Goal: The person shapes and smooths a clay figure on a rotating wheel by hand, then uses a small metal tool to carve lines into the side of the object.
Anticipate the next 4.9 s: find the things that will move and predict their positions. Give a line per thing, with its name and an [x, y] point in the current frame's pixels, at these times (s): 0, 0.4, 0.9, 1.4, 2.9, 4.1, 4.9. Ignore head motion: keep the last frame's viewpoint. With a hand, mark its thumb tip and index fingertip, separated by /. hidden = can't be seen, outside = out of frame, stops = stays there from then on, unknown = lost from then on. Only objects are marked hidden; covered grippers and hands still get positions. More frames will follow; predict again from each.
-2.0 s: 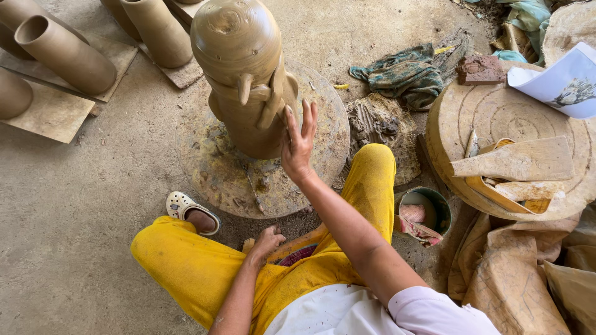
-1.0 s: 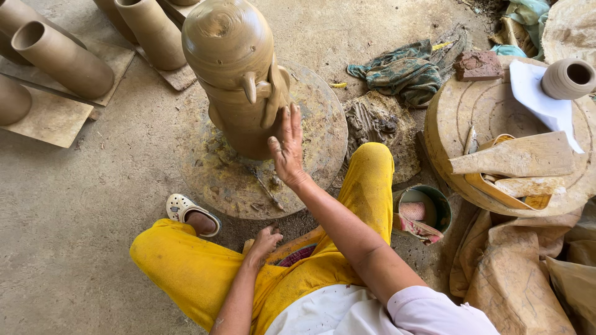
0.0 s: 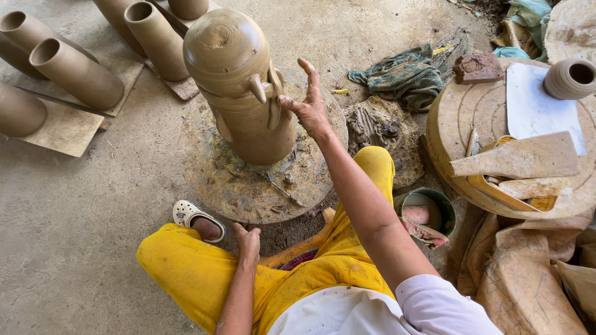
right hand: [275, 103]/[302, 57] [270, 133]/[299, 81] [264, 136]/[300, 95] [264, 132]/[300, 107] [274, 109]/[302, 74] [259, 124]/[301, 76] [269, 128]/[303, 69]

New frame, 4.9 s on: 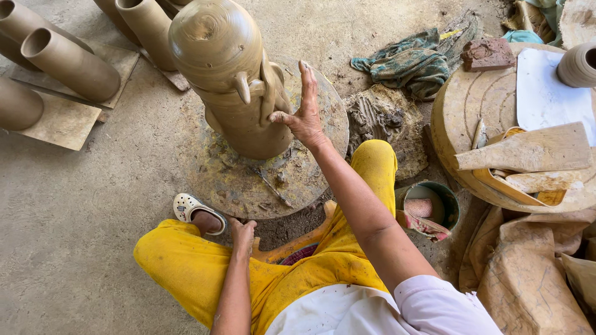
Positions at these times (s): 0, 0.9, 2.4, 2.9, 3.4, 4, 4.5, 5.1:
left hand: [253, 224]/[230, 218] [253, 226]/[229, 216] [246, 225]/[218, 212] [248, 225]/[222, 210] stops
right hand: [268, 125]/[303, 61] [257, 132]/[297, 71] [277, 132]/[305, 62] [252, 140]/[286, 108] [255, 142]/[290, 116] [274, 126]/[283, 103] [276, 121]/[282, 108] [271, 138]/[296, 110]

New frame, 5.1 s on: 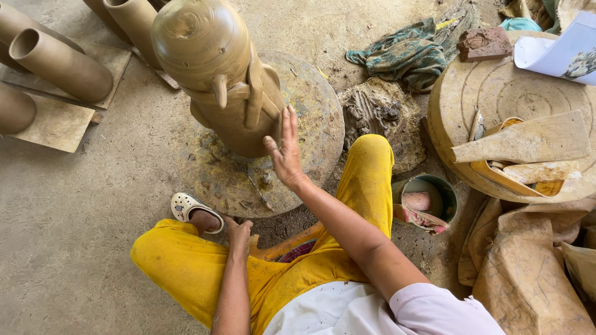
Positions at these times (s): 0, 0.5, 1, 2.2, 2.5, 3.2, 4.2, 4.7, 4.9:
left hand: [250, 223]/[221, 213] [249, 224]/[223, 215] [250, 225]/[222, 212] [254, 226]/[229, 216] [253, 226]/[228, 218] [330, 204]/[356, 208] [231, 213]/[225, 211] [239, 207]/[232, 211] [240, 207]/[228, 211]
right hand: [266, 136]/[290, 108] [270, 133]/[290, 110] [263, 144]/[282, 118] [278, 113]/[303, 89] [278, 116]/[305, 89] [416, 45]/[434, 29] [268, 114]/[299, 81] [276, 137]/[305, 99] [287, 136]/[290, 127]

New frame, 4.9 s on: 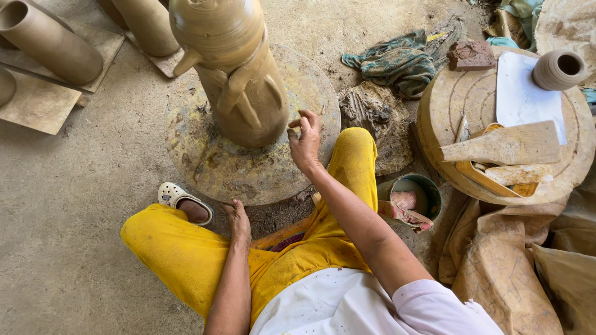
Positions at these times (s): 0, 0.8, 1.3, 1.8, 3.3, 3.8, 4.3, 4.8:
round clay-stained pottery wheel: [253, 127] [257, 131] [259, 136] [259, 136] [256, 134] [201, 98] [232, 91] [267, 119]
tall clay figure with domed head and long nose: [233, 67] [238, 68] [249, 71] [243, 63] [234, 66] [130, 39] stops
left hand: [235, 198]/[221, 202] [270, 200]/[246, 203] [302, 223]/[286, 204] [257, 209]/[237, 206] [239, 200]/[225, 202] [194, 196]/[157, 201] [207, 190]/[174, 191] [222, 200]/[195, 194]
right hand: [288, 129]/[291, 120] [290, 133]/[294, 100] [290, 132]/[293, 115] [245, 152]/[246, 117] [242, 89]/[261, 38] [366, 84]/[366, 70] [379, 156]/[379, 158] [405, 198]/[406, 197]

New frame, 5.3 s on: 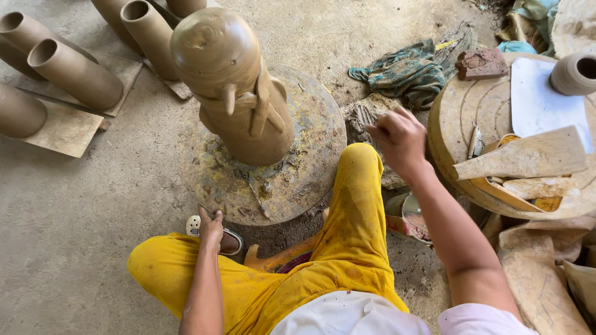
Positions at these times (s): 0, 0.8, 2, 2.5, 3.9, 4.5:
left hand: [219, 211]/[197, 205] [208, 205]/[192, 201] [214, 209]/[200, 207] [220, 210]/[205, 210] [223, 205]/[202, 212] [225, 208]/[206, 216]
right hand: [366, 126]/[382, 133] [262, 119]/[240, 118] [244, 87]/[242, 42] [265, 57]/[279, 20] [218, 121]/[253, 76] [232, 122]/[254, 86]

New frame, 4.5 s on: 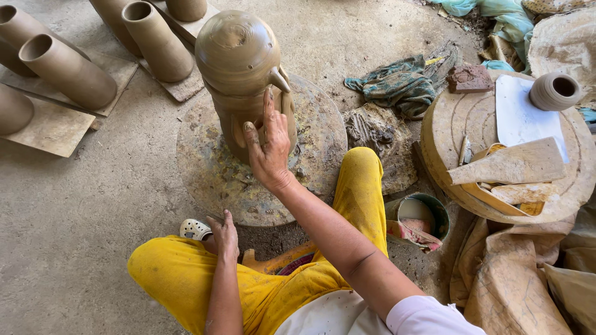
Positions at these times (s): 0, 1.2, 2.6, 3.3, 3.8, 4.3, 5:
right hand: [248, 123]/[270, 90] [258, 82]/[288, 54] [272, 108]/[287, 83] [277, 91]/[308, 66] [266, 93]/[298, 49] [264, 96]/[306, 44] [262, 84]/[330, 41]

